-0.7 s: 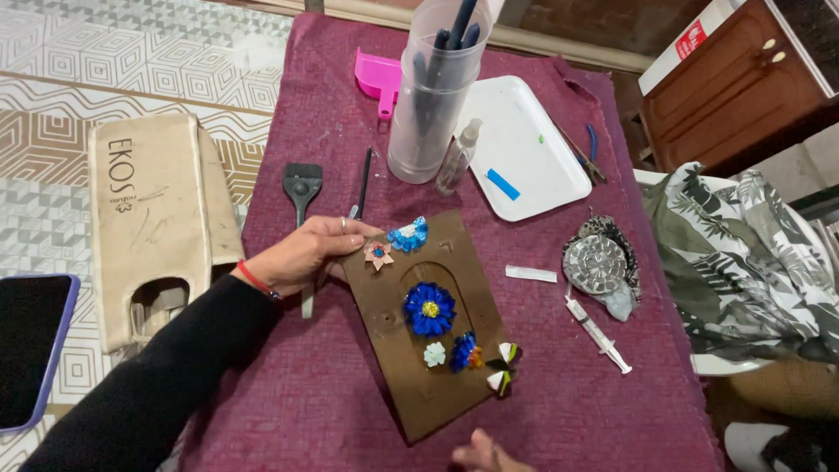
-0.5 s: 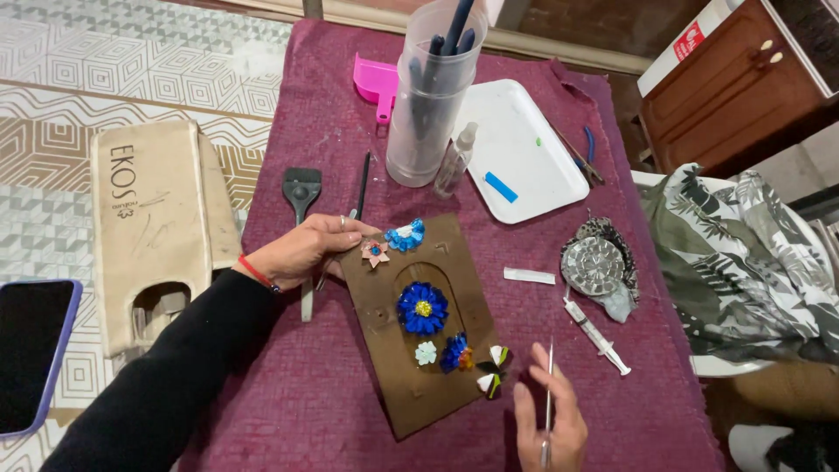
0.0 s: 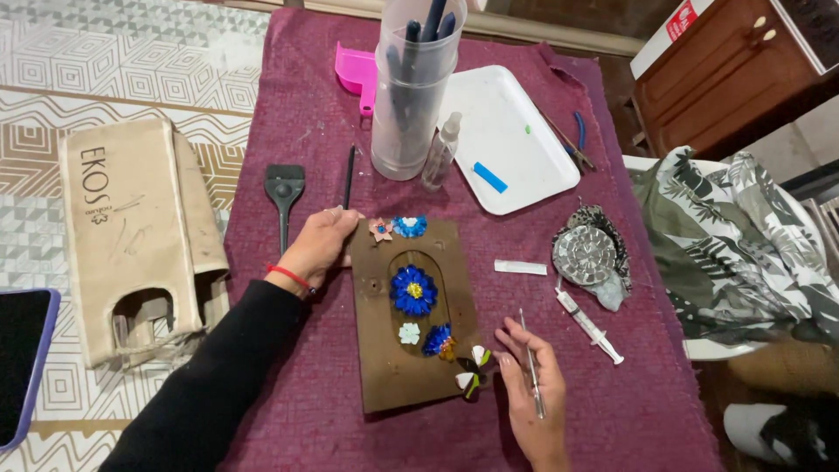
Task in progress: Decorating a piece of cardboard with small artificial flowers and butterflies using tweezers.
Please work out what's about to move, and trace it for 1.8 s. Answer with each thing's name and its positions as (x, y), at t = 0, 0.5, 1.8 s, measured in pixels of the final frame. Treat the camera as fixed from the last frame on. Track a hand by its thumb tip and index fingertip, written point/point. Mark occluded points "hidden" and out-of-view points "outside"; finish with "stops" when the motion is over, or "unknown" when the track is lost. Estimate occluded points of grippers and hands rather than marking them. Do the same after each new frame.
brown cardboard with artificial flowers: (416, 315) (419, 308) (417, 296)
thin metal tweezers: (531, 363) (507, 367) (575, 373)
left hand: (354, 214)/(366, 227) (361, 246)/(343, 211) (367, 398)/(351, 390)
right hand: (506, 359)/(509, 336) (486, 359)/(490, 335) (558, 351)/(540, 328)

